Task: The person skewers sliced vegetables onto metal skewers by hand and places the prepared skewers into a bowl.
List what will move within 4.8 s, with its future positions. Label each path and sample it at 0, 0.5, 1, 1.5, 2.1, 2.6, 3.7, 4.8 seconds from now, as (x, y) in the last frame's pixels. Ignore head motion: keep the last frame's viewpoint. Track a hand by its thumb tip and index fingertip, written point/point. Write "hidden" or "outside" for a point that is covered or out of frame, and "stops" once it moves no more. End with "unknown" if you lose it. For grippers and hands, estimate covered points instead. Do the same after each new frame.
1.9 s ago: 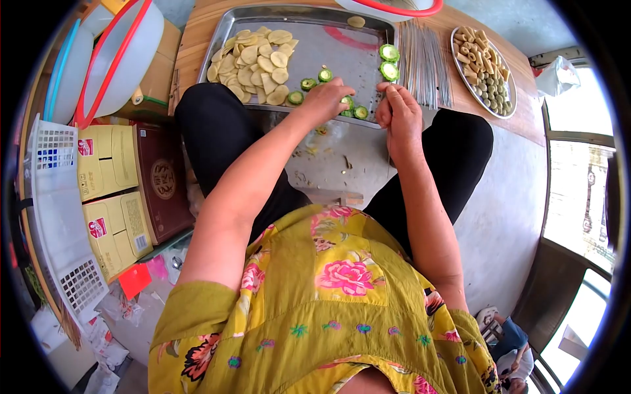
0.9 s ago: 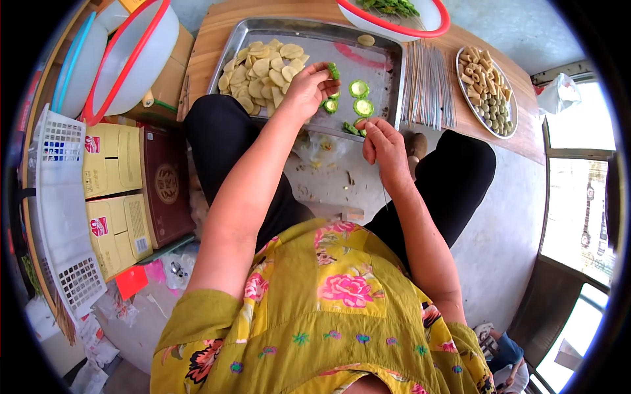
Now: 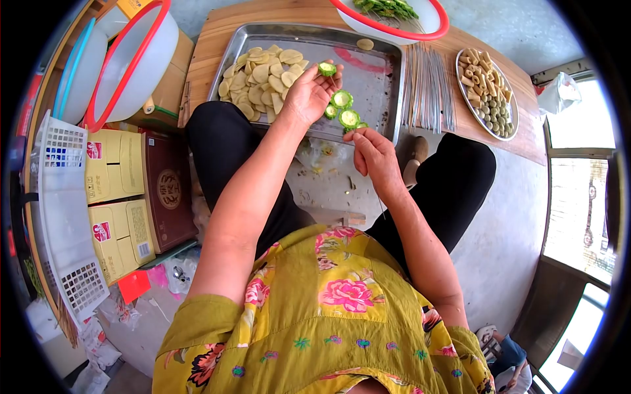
green gourd slice: (326, 69) (324, 67) (322, 67) (320, 69) (320, 69) (321, 68) (314, 71) (314, 71)
left hand: (315, 64)/(330, 63) (311, 63)/(328, 62) (309, 64)/(325, 62) (307, 62)/(322, 62) (308, 62)/(324, 62) (310, 61)/(324, 60) (302, 65)/(321, 63) (303, 65)/(321, 64)

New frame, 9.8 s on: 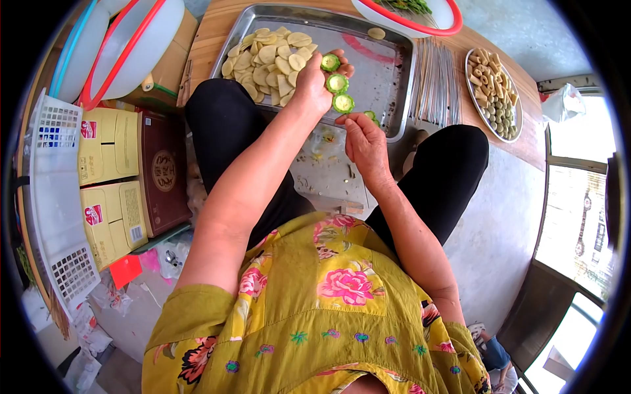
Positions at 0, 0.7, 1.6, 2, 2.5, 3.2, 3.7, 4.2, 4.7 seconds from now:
metal skewer with green slices: (343, 103) (344, 95) (342, 93) (343, 93) (348, 96) (332, 85) (358, 64) outside (414, 1)
green gourd slice: (330, 62) (330, 48) (329, 50) (328, 51) (334, 55) (313, 41) (336, 18) outside outside
left hand: (314, 53)/(341, 54) (334, 48)/(344, 49) unknown
right hand: (348, 120)/(339, 126) (354, 117)/(345, 120) (347, 120)/(338, 126) (348, 118)/(338, 124) (349, 111)/(339, 115) (348, 124)/(342, 121) (372, 105)/(366, 103) (448, 13)/(444, 14) (426, 1)/(427, 3)

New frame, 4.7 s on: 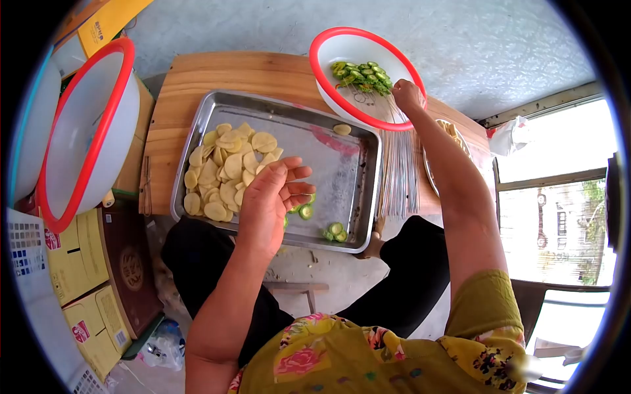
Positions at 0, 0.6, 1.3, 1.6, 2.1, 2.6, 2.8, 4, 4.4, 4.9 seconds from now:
thin metal skewer: hidden hidden hidden hidden hidden hidden (411, 185) (384, 243) (361, 239) (385, 242)
green gourd slice: hidden (283, 227) (283, 227) (283, 227) (283, 227) (283, 227) (283, 227) (283, 227) (283, 227) (294, 219)
left hand: (280, 168)/(299, 162) (290, 183)/(307, 178) (308, 190)/(321, 189) (312, 193)/(324, 192) (313, 194)/(327, 192) (313, 193)/(326, 191) (315, 192)/(327, 191) (360, 233)/(363, 231) (362, 249)/(364, 253) (322, 219)/(315, 214)

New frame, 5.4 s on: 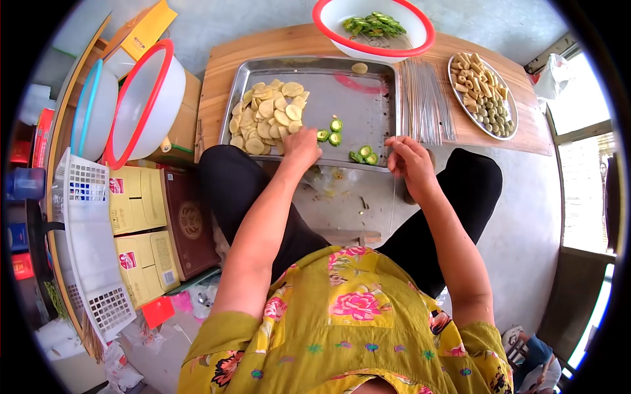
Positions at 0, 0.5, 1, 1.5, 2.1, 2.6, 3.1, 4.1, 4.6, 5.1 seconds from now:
thin metal skewer: (393, 150) (366, 167) (359, 164) (360, 164) (361, 165) (361, 164) (360, 162) stops
green gourd slice: (319, 122) (326, 106) (319, 102) (318, 102) (321, 102) (323, 101) (328, 101) (325, 104) stops
left hand: (319, 148)/(313, 138) (313, 102)/(325, 102) (305, 98)/(320, 98) (305, 98)/(319, 97) (308, 99)/(322, 97) (311, 98)/(325, 96) (316, 98)/(330, 97) (311, 96)/(332, 93) stops
right hand: (397, 141)/(387, 146) (364, 153)/(352, 153) (357, 151)/(345, 150) unknown

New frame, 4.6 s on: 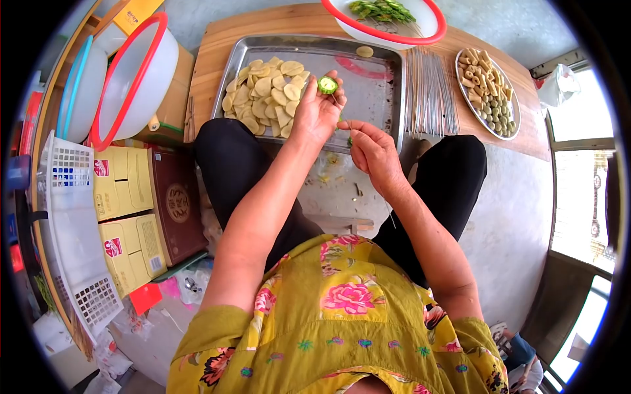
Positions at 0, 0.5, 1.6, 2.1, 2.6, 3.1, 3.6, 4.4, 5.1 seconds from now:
thin metal skewer: (359, 149) (363, 147) (397, 140) (397, 150) (370, 150) (368, 151) (369, 151) (370, 149) (357, 151)
green gourd slice: (327, 86) (330, 84) (388, 98) (384, 108) (354, 120) (351, 120) (353, 118) (356, 115) (343, 120)
green gourd slice: hidden hidden hidden hidden (326, 79) (324, 79) (325, 78) (340, 83) (324, 85)
left hand: (311, 76)/(334, 74) (316, 73)/(337, 74) (332, 96)/(333, 90) (335, 115)/(342, 103) (317, 76)/(323, 73) (311, 74)/(328, 74) (311, 73)/(327, 73) (329, 78)/(343, 76) (309, 75)/(335, 74)
right hand: (355, 132)/(339, 130) (356, 132)/(341, 128) (392, 113)/(382, 115) (388, 122)/(379, 125) (363, 136)/(355, 142) (360, 136)/(352, 143) unknown

